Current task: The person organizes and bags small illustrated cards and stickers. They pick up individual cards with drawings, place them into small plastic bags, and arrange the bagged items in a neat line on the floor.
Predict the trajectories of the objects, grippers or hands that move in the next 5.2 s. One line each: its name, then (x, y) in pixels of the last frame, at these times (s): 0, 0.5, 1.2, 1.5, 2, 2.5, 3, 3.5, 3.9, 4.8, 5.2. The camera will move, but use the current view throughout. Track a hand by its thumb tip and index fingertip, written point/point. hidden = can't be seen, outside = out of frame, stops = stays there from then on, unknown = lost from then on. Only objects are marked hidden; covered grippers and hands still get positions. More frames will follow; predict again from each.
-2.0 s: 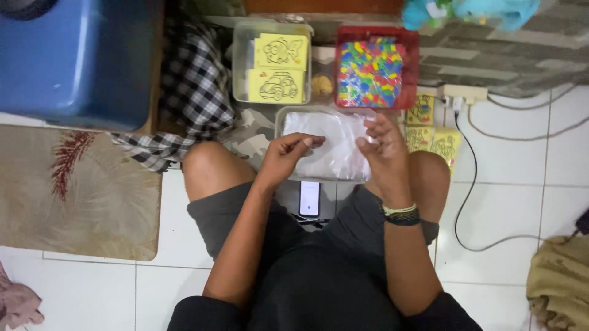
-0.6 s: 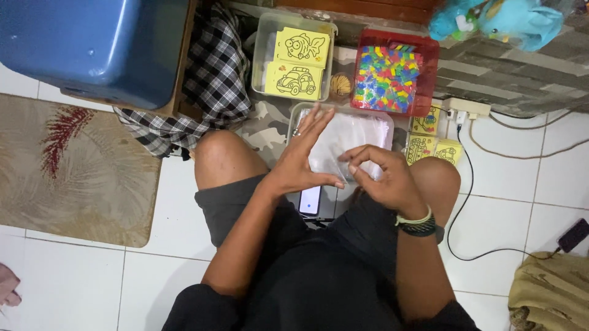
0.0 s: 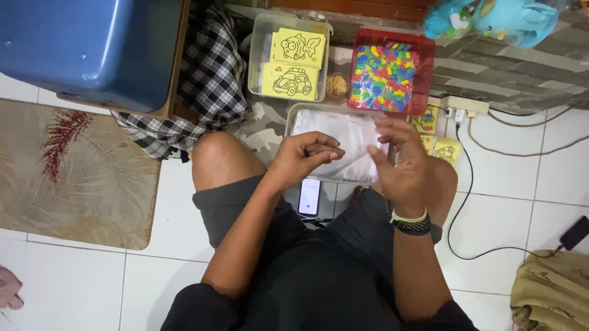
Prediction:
small clear plastic bag: (348, 152) (335, 151) (291, 149) (284, 149) (285, 145) (297, 147) (329, 159) (326, 159) (327, 160) (323, 159) (319, 167)
yellow card with car drawing: (290, 82) (290, 82) (282, 82) (284, 86) (321, 66) (388, 90) (374, 117) (362, 122) (368, 121) (333, 146) (317, 170)
left hand: (336, 157)/(338, 145) (328, 156)/(330, 144) (285, 160)/(287, 147) (278, 160)/(280, 148) (278, 155)/(279, 141) (292, 149)/(295, 136) (329, 161)/(333, 144) (327, 162)/(333, 149) (325, 161)/(333, 147) (325, 157)/(326, 153) (325, 162)/(329, 151)
right hand: (368, 141)/(378, 129) (341, 155)/(344, 153) (294, 95)/(296, 67) (296, 99)/(297, 68) (308, 73)/(308, 70) (387, 113)/(438, 77) (384, 128)/(416, 99) (380, 136)/(396, 101) (385, 129)/(402, 94) (348, 140)/(354, 127) (333, 165)/(336, 157)

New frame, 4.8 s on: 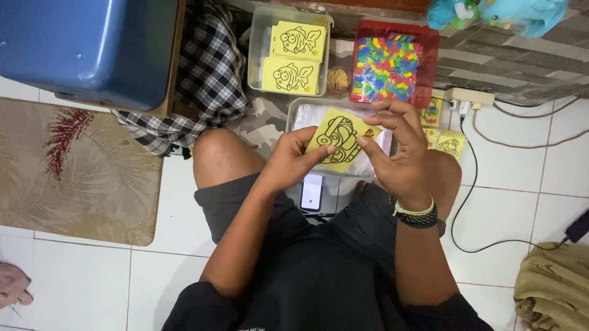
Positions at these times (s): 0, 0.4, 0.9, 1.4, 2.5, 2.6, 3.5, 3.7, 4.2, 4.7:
small clear plastic bag: (329, 154) (325, 163) (321, 150) (310, 149) (326, 143) (325, 142) (291, 124) (285, 125) (280, 131) (284, 133)
yellow card with car drawing: (341, 141) (323, 165) (319, 151) (307, 151) (325, 145) (324, 145) (289, 127) (284, 130) (279, 136) (283, 137)
small multicolored sticker strip: hidden hidden hidden (399, 91) (363, 115) (349, 127) (295, 136) (291, 137) (284, 144) (288, 144)
left hand: (332, 152)/(333, 148) (332, 157)/(336, 146) (311, 153)/(314, 142) (306, 150)/(306, 145) (319, 148)/(324, 138) (315, 149)/(322, 138) (289, 132)/(287, 123) (281, 134)/(279, 123) (277, 140)/(276, 132) (280, 140)/(279, 134)
right hand: (356, 135)/(364, 121) (341, 160)/(343, 152) (399, 91)/(399, 96) (398, 96)/(393, 93) (363, 113)/(374, 114) (350, 125)/(360, 124) (373, 86)/(369, 79) (356, 83)/(348, 74) (347, 90)/(342, 87) (343, 83)/(343, 80)

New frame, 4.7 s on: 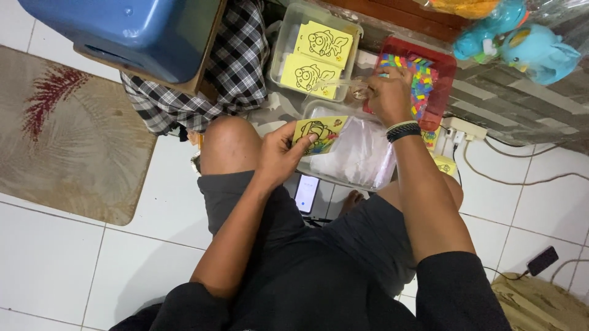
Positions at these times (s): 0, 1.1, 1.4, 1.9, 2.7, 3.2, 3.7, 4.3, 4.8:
small clear plastic bag: (320, 131) (349, 141) (347, 143) (347, 144) (348, 147) (350, 146) (361, 141) (367, 132) (386, 141)
yellow card with car drawing: (318, 134) (347, 146) (345, 147) (345, 149) (346, 151) (349, 149) (359, 144) (366, 139) (384, 146)
small multicolored sticker strip: (322, 143) (351, 152) (349, 154) (348, 155) (351, 161) (352, 161) (364, 155) (378, 155) (390, 155)
thin wooden toothpick: (361, 90) (378, 116) (362, 128) (362, 131) hidden hidden hidden hidden hidden
left hand: (316, 137)/(315, 132) (336, 151)/(340, 141) (335, 152)/(341, 141) (334, 152)/(338, 143) (340, 149)/(342, 146) (349, 149)/(345, 143) (357, 148)/(356, 133) (358, 126)/(360, 118) (364, 143)/(372, 104)
right hand: (366, 92)/(368, 90) (376, 113)/(391, 98) (361, 121)/(367, 105) (379, 112)/(390, 100) (349, 130)/(356, 122) (374, 113)/(390, 86) (392, 129)/(390, 129) (385, 130)/(384, 131) (411, 123)/(398, 131)

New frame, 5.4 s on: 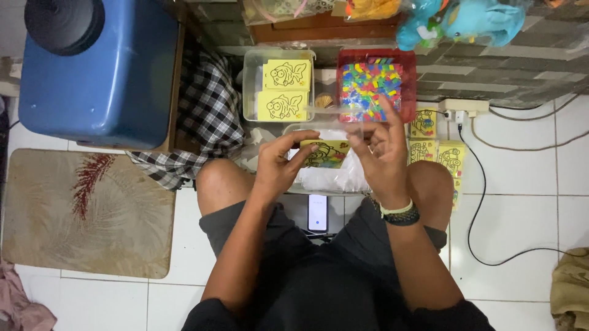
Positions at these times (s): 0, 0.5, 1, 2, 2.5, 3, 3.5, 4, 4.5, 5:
small clear plastic bag: (328, 148) (342, 146) (366, 144) (476, 155) (451, 160) (451, 155) stops
yellow card with car drawing: (325, 154) (341, 148) (366, 144) (476, 155) (451, 160) (451, 155) stops
small multicolored sticker strip: (331, 160) (346, 161) (360, 161) (461, 171) (443, 172) (451, 170) (451, 170) hidden hidden hidden
small clear plastic bag: hidden hidden hidden hidden hidden (330, 155) (332, 155) (328, 156) (322, 156) (320, 167)
left hand: (316, 147)/(319, 135) (325, 142)/(325, 138) (342, 133)/(342, 127) (334, 175)/(329, 146) (335, 179)/(331, 149) (335, 171)/(339, 153) (333, 151)/(336, 151) (319, 162)/(324, 153) (317, 159)/(318, 153) (320, 170)/(323, 162)
right hand: (350, 137)/(381, 98) (358, 142)/(361, 142) (379, 145)/(382, 141) (480, 161)/(483, 158) (458, 163)/(459, 160) (442, 200)/(444, 199) (485, 150)/(483, 147) (338, 147)/(341, 147) (344, 155)/(355, 142) (325, 165)/(329, 161)

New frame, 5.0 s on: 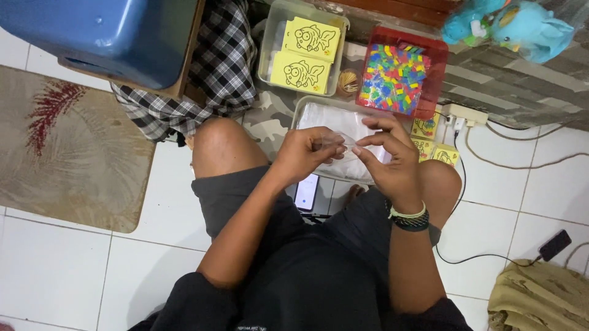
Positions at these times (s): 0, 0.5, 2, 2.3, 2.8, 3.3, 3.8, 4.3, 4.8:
small clear plastic bag: (342, 147) (350, 148) (343, 143) (321, 149) (305, 146) (304, 147) (294, 141) (325, 138) (363, 156)
yellow card with fish drawing: (315, 39) (315, 39) (315, 39) (315, 39) (314, 35) (304, 43) (331, 39) (421, 101) (431, 107)
left hand: (339, 150)/(344, 142) (342, 167)/(346, 157) (328, 155)/(333, 149) (312, 159)/(315, 152) (293, 159)/(296, 155) (293, 161)/(295, 157) (288, 143)/(288, 135) (315, 140)/(317, 132) (353, 161)/(356, 153)
right hand: (351, 146)/(357, 142) (371, 143)/(378, 126) (356, 142)/(362, 141) (323, 80)/(321, 69) (307, 57)/(289, 44) (307, 52)/(295, 29) (333, 26)/(329, 21) (410, 130)/(481, 91) (417, 136)/(490, 94)

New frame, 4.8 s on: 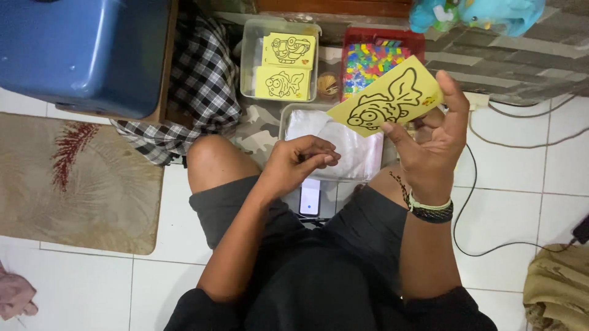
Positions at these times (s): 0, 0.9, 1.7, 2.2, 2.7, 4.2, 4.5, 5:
small clear plastic bag: (338, 154) (326, 157) (321, 154) (305, 158) (297, 158) (320, 148) (318, 148) (312, 143)
yellow card with fish drawing: (387, 98) (349, 136) (319, 157) (302, 161) (295, 159) (317, 153) (315, 152) (309, 148)
small multicolored sticker strip: hidden hidden hidden hidden (382, 93) (337, 129) (329, 134) (314, 156)
left hand: (329, 160)/(332, 152) (328, 158)/(330, 149) (326, 147)/(328, 136) (299, 160)/(297, 154) (292, 157)/(291, 153) (308, 156)/(313, 146) (306, 155)/(310, 144) (304, 151)/(306, 140)
right hand: (383, 128)/(441, 77) (373, 123)/(379, 110) (338, 147)/(340, 139) (367, 102)/(364, 105) (384, 94)/(381, 92) (343, 125)/(345, 122) (332, 134)/(334, 128) (338, 123)/(336, 116)

